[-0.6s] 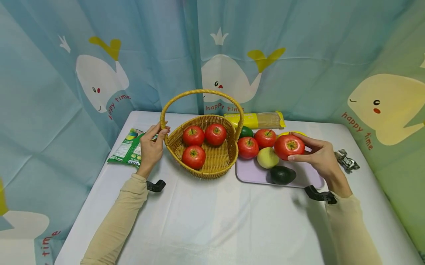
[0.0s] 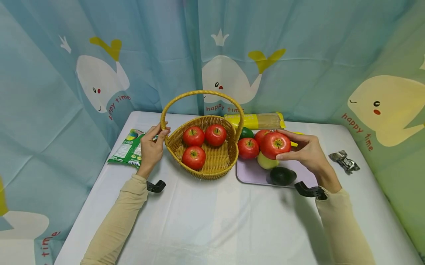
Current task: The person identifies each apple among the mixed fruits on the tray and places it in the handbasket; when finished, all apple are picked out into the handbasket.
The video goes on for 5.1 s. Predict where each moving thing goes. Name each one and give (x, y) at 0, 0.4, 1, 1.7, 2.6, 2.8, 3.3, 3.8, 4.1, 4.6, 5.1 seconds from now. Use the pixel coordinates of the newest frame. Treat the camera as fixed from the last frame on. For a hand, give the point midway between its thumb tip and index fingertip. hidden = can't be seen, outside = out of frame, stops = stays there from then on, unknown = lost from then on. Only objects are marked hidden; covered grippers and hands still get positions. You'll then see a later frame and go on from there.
red apple: (275, 145) (262, 145) (243, 146) (225, 147) (216, 151) (216, 151) (217, 156) (216, 156) (217, 157) stops
right hand: (286, 143) (273, 143) (252, 144) (232, 145) (223, 147) (223, 149) (223, 154) (222, 155) (222, 155) (223, 156) (237, 152)

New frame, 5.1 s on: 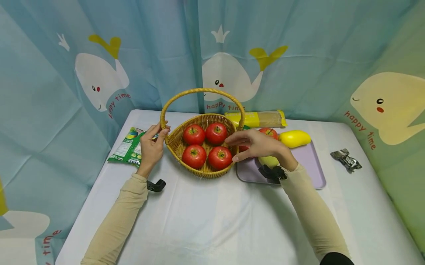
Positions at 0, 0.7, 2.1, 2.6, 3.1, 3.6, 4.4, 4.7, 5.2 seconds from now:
red apple: (244, 148) (244, 148) (248, 146) (249, 147) (250, 148) (250, 150) (257, 142) (261, 137) (263, 138)
right hand: (238, 151) (260, 135) (255, 144) (255, 147) (255, 149) (255, 150) (265, 140) (270, 135) (272, 135)

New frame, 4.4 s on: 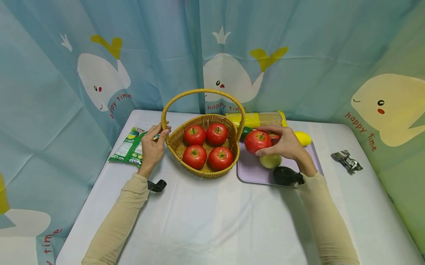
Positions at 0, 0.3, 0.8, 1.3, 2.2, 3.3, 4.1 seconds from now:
red apple: (258, 142) (262, 138) (263, 138) (255, 142) (234, 145) (207, 142) (193, 138)
right hand: (265, 140) (270, 136) (273, 135) (265, 141) (242, 144) (213, 142) (198, 136)

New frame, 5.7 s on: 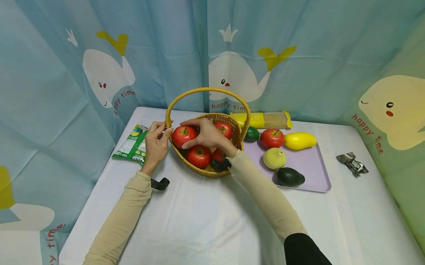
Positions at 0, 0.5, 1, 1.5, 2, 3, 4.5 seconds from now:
right hand: (190, 135) (190, 137) (191, 136) (194, 137) (218, 139) (275, 126) (277, 132)

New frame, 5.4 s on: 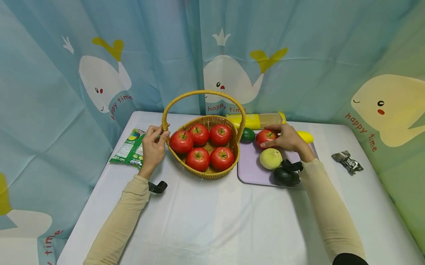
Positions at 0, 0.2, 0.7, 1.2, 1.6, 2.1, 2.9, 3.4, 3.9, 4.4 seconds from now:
red apple: (267, 139) (267, 138) (269, 134) (269, 131) (266, 132) (259, 138) (237, 146) (227, 146) (220, 141) (215, 138)
right hand: (271, 136) (272, 133) (277, 129) (276, 126) (273, 128) (266, 136) (244, 145) (233, 143) (224, 140) (219, 136)

